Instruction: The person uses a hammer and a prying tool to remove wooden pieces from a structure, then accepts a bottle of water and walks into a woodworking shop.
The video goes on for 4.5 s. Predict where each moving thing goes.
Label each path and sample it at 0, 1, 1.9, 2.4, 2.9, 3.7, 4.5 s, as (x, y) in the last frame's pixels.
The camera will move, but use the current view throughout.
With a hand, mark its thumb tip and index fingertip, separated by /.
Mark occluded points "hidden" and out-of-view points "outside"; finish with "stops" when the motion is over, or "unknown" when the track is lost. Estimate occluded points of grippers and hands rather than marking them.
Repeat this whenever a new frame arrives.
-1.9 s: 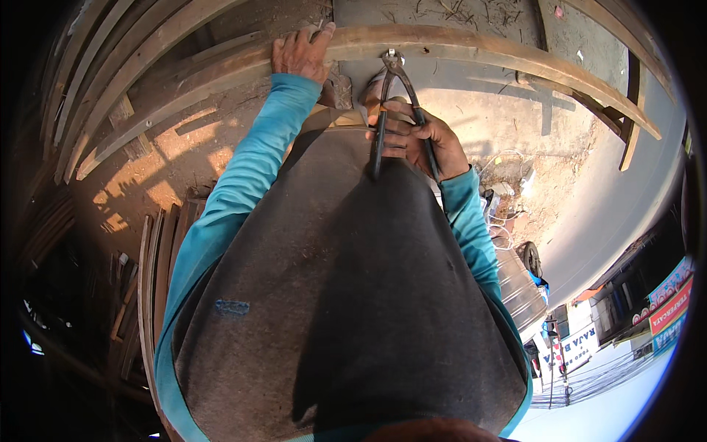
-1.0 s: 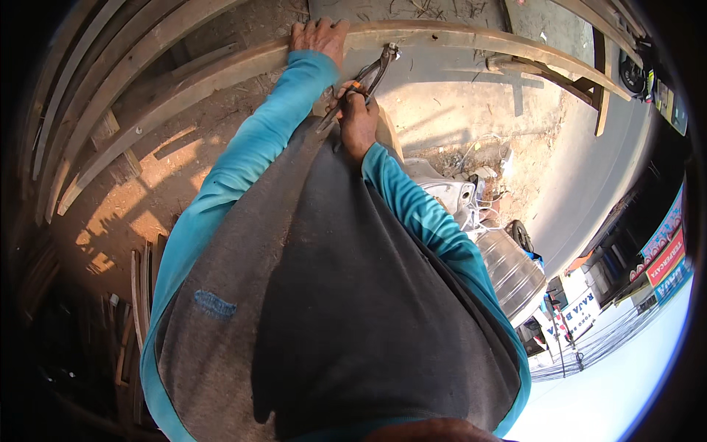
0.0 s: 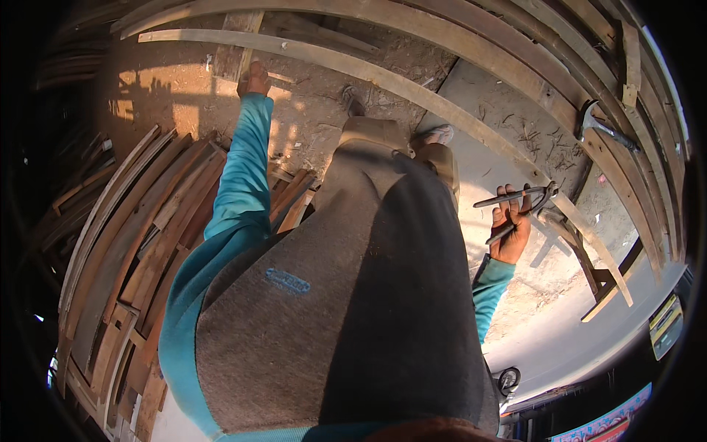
metal pincers: (519, 207) (327, 78) (267, 89) (269, 92) (294, 102) (384, 147) (183, 58)
long narrow wooden plank: (431, 102) (378, 75) (361, 75) (353, 75) (363, 78) (317, 53) (226, 33)
left hand: (258, 63)/(256, 66) (266, 50)/(274, 28) (267, 54)/(275, 35) (260, 54)/(270, 36) (260, 55)/(269, 31) (237, 47)/(232, 24) (163, 40)/(160, 27)
right hand: (517, 211)/(527, 187) (323, 94)/(332, 68) (261, 103)/(270, 85) (264, 107)/(268, 90) (292, 100)/(280, 112) (375, 155)/(396, 137) (175, 68)/(191, 52)

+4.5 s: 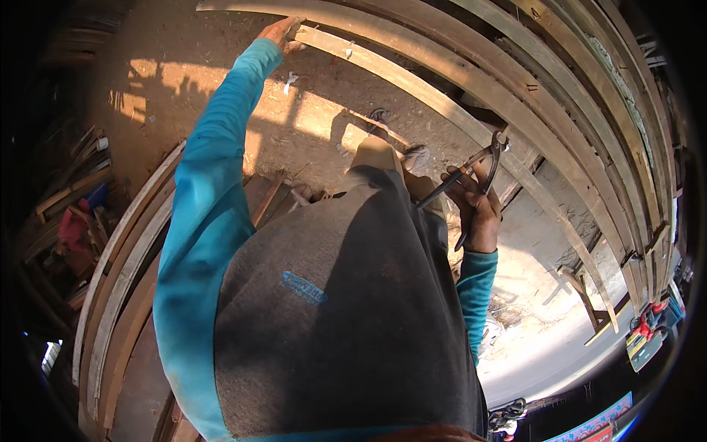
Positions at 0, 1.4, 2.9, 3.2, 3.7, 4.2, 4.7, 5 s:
metal pincers: (475, 177) (328, 96) (487, 183) (384, 111) (305, 86) (284, 69) (279, 70) (278, 72)
long narrow wooden plank: (510, 164) (447, 106) (474, 121) (433, 90) (395, 70) (390, 71) (376, 65) (378, 64)
left hand: (301, 44)/(301, 19) (313, 53)/(313, 31) (328, 54)/(330, 18) (358, 115)/(377, 94) (314, 48)/(321, 23) (321, 58)/(328, 38) (316, 61)/(322, 40) (318, 64)/(323, 43)
right hand: (474, 195)/(473, 164) (331, 105)/(320, 91) (465, 205)/(469, 177) (364, 132)/(362, 105) (291, 106)/(289, 97) (280, 82)/(278, 73) (279, 69)/(273, 72) (277, 71)/(278, 75)

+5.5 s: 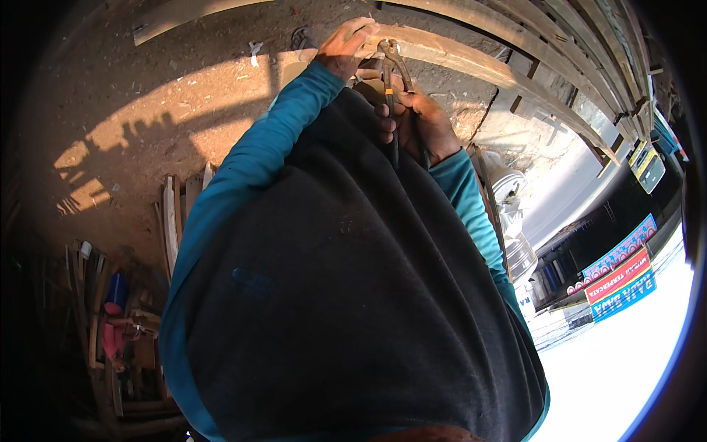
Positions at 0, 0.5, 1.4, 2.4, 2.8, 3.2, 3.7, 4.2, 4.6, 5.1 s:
metal pincers: (399, 94) (403, 87) (430, 90) (508, 112) (419, 108) (410, 109) (407, 111) (428, 118) (446, 97) (573, 160)
left hand: (363, 48)/(377, 27) (366, 45)/(375, 22) (361, 48)/(372, 27) (381, 45)/(390, 23) (391, 55)/(403, 39) (389, 61)/(406, 46) (386, 63)/(407, 48) (387, 59)/(404, 45) (382, 52)/(395, 32) (428, 70)/(421, 57)
right hand: (402, 95)/(382, 82) (412, 97)/(391, 85) (425, 93)/(420, 98) (505, 126)/(499, 96) (426, 117)/(399, 108) (416, 115)/(392, 101) (409, 120)/(395, 112) (423, 112)/(412, 116) (442, 101)/(447, 106) (564, 157)/(564, 136)

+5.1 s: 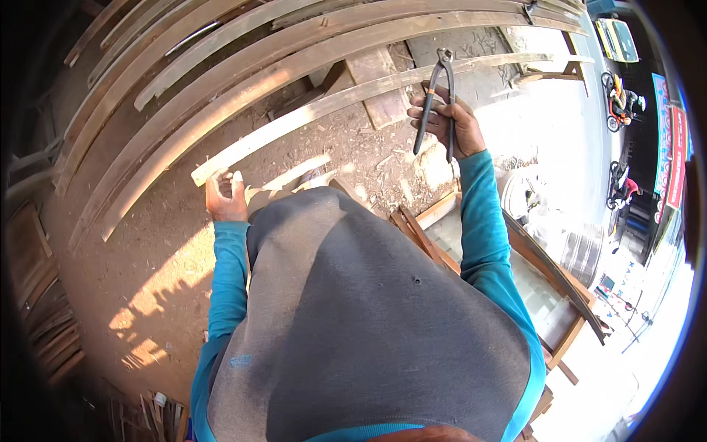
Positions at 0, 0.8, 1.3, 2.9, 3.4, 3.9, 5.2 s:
metal pincers: (440, 99) (467, 144) (481, 73) (455, 10) stops
long narrow wooden plank: (403, 78) (428, 53) stops
claw hammer with dark handle: (531, 10) (531, 10) (531, 10) (520, 8) (522, 8) (553, 37) (568, 69)
left hand: (236, 174)/(224, 170) (447, 133)/(433, 125) (482, 71)/(477, 60) unknown
right hand: (440, 109)/(425, 90) (455, 152)/(448, 146) (516, 140)/(512, 134) (518, 18)/(514, 8) (516, 13)/(513, 8) (554, 43)/(553, 37) (566, 71)/(559, 71)

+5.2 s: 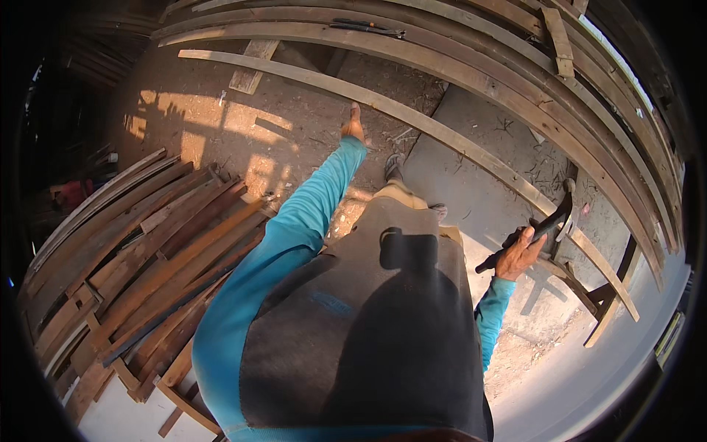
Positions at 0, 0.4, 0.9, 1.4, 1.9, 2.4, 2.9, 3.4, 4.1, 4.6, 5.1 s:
long narrow wooden plank: (425, 124) (387, 111) (456, 139) (456, 136) (441, 119) (453, 132) (445, 132) (388, 104) (365, 95) (368, 95) (378, 98)
claw hammer with dark handle: (541, 229) (486, 162) (500, 196) (520, 217) (522, 203) (573, 232) (521, 209) (442, 166) (291, 83) (307, 94) (274, 45)
left hand: (355, 104)/(353, 120) (368, 88)/(362, 98) (337, 93)/(318, 84) (379, 118)/(389, 90) (399, 112)/(405, 85) (430, 130)/(449, 116) (427, 146)/(439, 129) (325, 98)/(331, 61) (339, 100)/(344, 81) (337, 100)/(343, 81) (335, 96)/(343, 69)
right hand: (527, 222)/(526, 222) (505, 187)/(514, 187) (470, 197)/(479, 198) (483, 217)/(488, 228) (497, 210)/(497, 218) (549, 230)/(542, 236) (510, 212)/(506, 221) (447, 191)/(455, 200) (367, 133)/(381, 149) (369, 146)/(380, 162) (359, 108)/(387, 104)

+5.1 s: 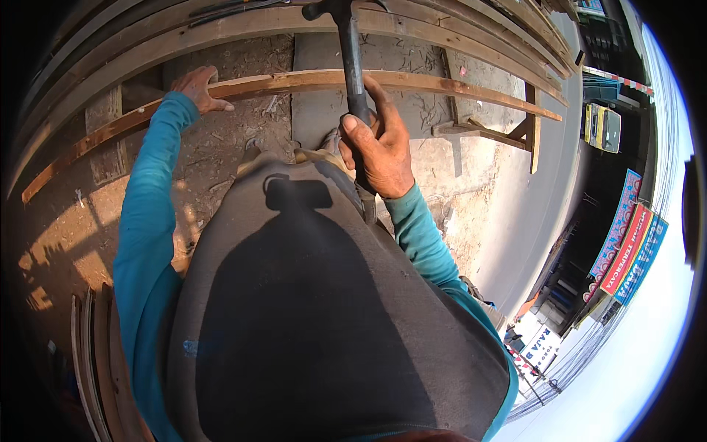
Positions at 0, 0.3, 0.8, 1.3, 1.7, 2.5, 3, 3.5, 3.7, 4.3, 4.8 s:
long narrow wooden plank: (289, 82) (307, 63) (289, 78) (281, 74) (302, 72) (342, 75) (347, 78) (355, 78) (286, 68) stops
claw hammer with dark handle: (355, 88) (405, 128) (428, 128) (330, 51) (275, 55) (321, 66) (418, 78) (453, 119) (455, 133) (466, 126) (325, 72)
left hand: (228, 104)/(216, 70) (218, 100)/(217, 55) (212, 107)/(218, 74) (217, 112)/(224, 73) (220, 119)/(219, 75) (224, 113)/(223, 77) (223, 114)/(222, 83) (303, 114)/(311, 90) (328, 114)/(331, 109) (330, 138)/(319, 115) (206, 196)/(188, 190)
right hand: (355, 115)/(359, 92) (409, 139)/(390, 112) (438, 123)/(437, 114) (297, 37)/(311, 43) (271, 52)/(288, 43) (346, 29)/(349, 47) (451, 50)/(443, 66) (482, 99)/(472, 108) (487, 114)/(478, 124) (485, 96)/(479, 110) (336, 20)/(340, 43)

